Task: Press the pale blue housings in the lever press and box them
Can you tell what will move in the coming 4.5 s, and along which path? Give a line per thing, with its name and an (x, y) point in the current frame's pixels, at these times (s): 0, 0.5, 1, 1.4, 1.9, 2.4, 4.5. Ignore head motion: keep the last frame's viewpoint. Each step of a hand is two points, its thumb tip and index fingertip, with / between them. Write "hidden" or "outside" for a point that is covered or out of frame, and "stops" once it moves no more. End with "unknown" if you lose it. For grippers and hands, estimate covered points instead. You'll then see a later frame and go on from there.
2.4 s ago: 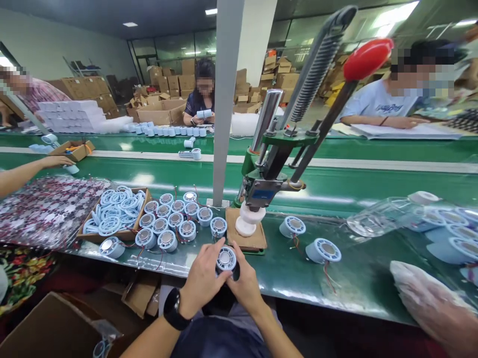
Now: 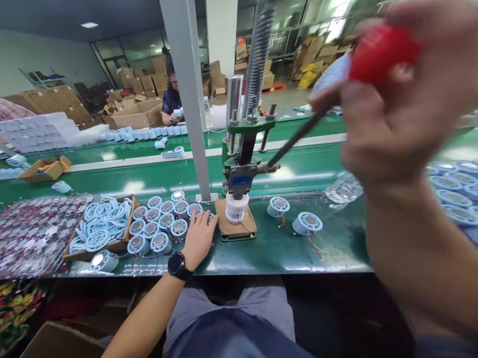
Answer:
pale blue housing: (237, 213) (234, 211) (267, 215) stops
pale blue housing: (208, 218) (210, 233) (210, 233) (209, 231) (218, 254) (217, 253) (235, 213)
pale blue housing: (178, 229) (178, 229) (178, 229) (178, 229) (178, 229) (178, 229) (197, 241)
press lever with red knob: hidden hidden (308, 47) (308, 47) (308, 47) (308, 47) (355, 51)
pale blue plastic ring: hidden hidden (131, 216) (201, 257) (206, 252) (216, 250) hidden
left hand: (208, 229)/(218, 217) (138, 213)/(142, 206) (139, 226)/(139, 227) (204, 269)/(202, 249) (206, 261)/(193, 235) (213, 261)/(208, 234) (200, 248)/(201, 234)

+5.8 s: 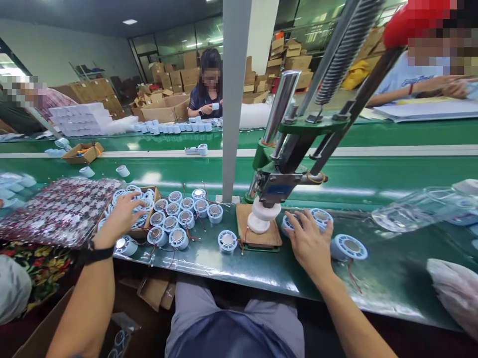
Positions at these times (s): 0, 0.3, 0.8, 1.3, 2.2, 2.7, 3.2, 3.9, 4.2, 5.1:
pale blue housing: (228, 241) (228, 241) (236, 263) (232, 260) (260, 217) (259, 222) (259, 222) (301, 243) (306, 247) (305, 252)
pale blue housing: (214, 213) (214, 213) (214, 213) (214, 213) (214, 213) (220, 226) (228, 238) (228, 238) (228, 238) (233, 259)
press lever with red knob: (415, 20) hidden hidden hidden (401, 26) (399, 28) stops
pale blue plastic ring: (143, 203) (213, 258) (216, 257) (232, 258) hidden hidden hidden hidden hidden hidden
pale blue plastic ring: hidden hidden hidden hidden hidden hidden hidden (159, 218) (211, 259) (233, 256)
left hand: (149, 210)/(147, 210) (211, 269)/(216, 262) (218, 263)/(211, 240) (230, 268)/(230, 242) (266, 226)/(262, 204) (225, 232)/(222, 222) (164, 221)/(177, 208) (165, 226)/(164, 226) (208, 270)/(214, 248) (232, 267)/(228, 235)
right hand: (290, 226)/(286, 214) (257, 247)/(243, 234) (236, 270)/(235, 249) (236, 266)/(238, 245) outside/(382, 64) unknown

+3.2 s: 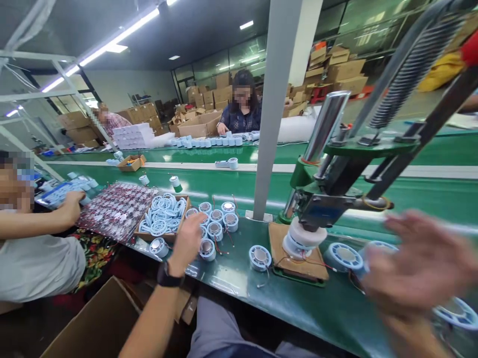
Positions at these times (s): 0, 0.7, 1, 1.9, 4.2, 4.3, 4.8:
pale blue housing: (298, 245) (358, 281) (366, 289) (364, 292) stops
pale blue housing: (259, 259) (259, 259) (259, 259) (264, 282) (298, 245) (298, 245) (320, 242)
pale blue plastic ring: hidden (192, 224) (239, 276) (265, 278) hidden hidden hidden
left hand: (196, 228)/(208, 217) (196, 233)/(195, 232) (235, 287)/(243, 265) (263, 290)/(260, 253) (223, 244)/(232, 231) (178, 213)/(181, 210) (174, 202)/(173, 205)
right hand: (358, 239)/(405, 205) (346, 284)/(350, 265) (369, 299)/(364, 275) (270, 290)/(272, 266) unknown

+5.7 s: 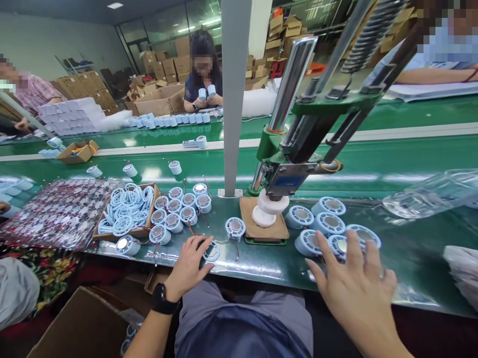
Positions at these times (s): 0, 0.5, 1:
pale blue housing: (235, 228) (235, 228) (236, 254)
pale blue plastic ring: (211, 251) (207, 252) (236, 250)
left hand: (208, 264)/(213, 240) (208, 262)/(210, 240) (236, 261)/(238, 232)
right hand: (312, 257)/(320, 236) (235, 244)/(231, 226) (241, 264)/(242, 237)

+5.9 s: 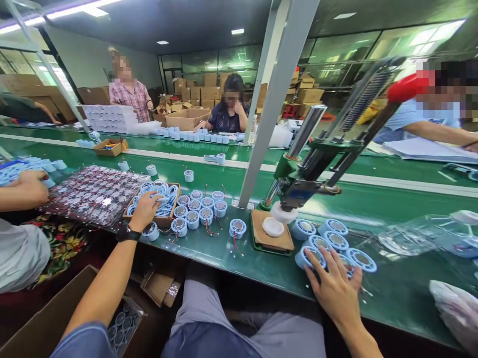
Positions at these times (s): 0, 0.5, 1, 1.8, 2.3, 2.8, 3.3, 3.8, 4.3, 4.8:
pale blue housing: (238, 229) (236, 229) (252, 252) (248, 252) (246, 250) (279, 222) (277, 225) (277, 225) (277, 225) (284, 224)
pale blue housing: (188, 176) (188, 176) (188, 176) (188, 176) (188, 176) (188, 176) (188, 176) (212, 181) (240, 232) (240, 234)
pale blue plastic ring: hidden hidden (228, 251) (248, 249) (248, 248) hidden hidden hidden hidden hidden
left hand: (159, 202)/(162, 199) (159, 192)/(161, 183) (226, 248)/(231, 241) (246, 257)/(249, 234) (251, 256)/(249, 238) (287, 227)/(283, 211) (225, 190)/(225, 180) (225, 177)/(221, 173) (254, 234)/(239, 227) (144, 190)/(149, 187)
right hand: (310, 267)/(306, 253) (231, 231)/(228, 221) (247, 255)/(243, 243) (249, 260)/(257, 239) (299, 232)/(293, 205) (416, 58)/(374, 78) unknown

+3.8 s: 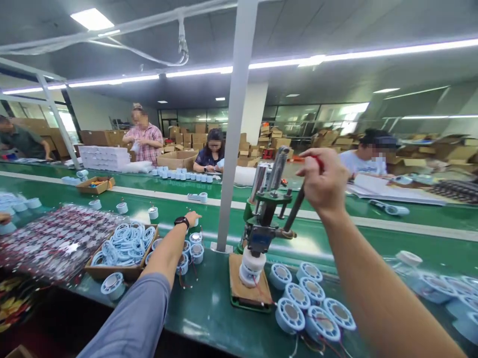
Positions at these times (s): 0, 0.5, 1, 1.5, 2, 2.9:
pale blue housing: (322, 324) (322, 324) (322, 324) (322, 324) (338, 329) (347, 333)
pale blue housing: (290, 315) (290, 315) (290, 315) (301, 317) (314, 320) (317, 305)
pale blue housing: (251, 272) (251, 272) (257, 271) (276, 315) (285, 312) (294, 297)
pale blue housing: (194, 221) (219, 281) stops
pale blue plastic ring: hidden hidden hidden (108, 234) (190, 299) (191, 297)
left hand: (204, 217)/(202, 213) (229, 284)/(215, 276) (119, 231)/(126, 228) (110, 234)/(112, 227) (187, 294)/(196, 289) (193, 310)/(197, 283)

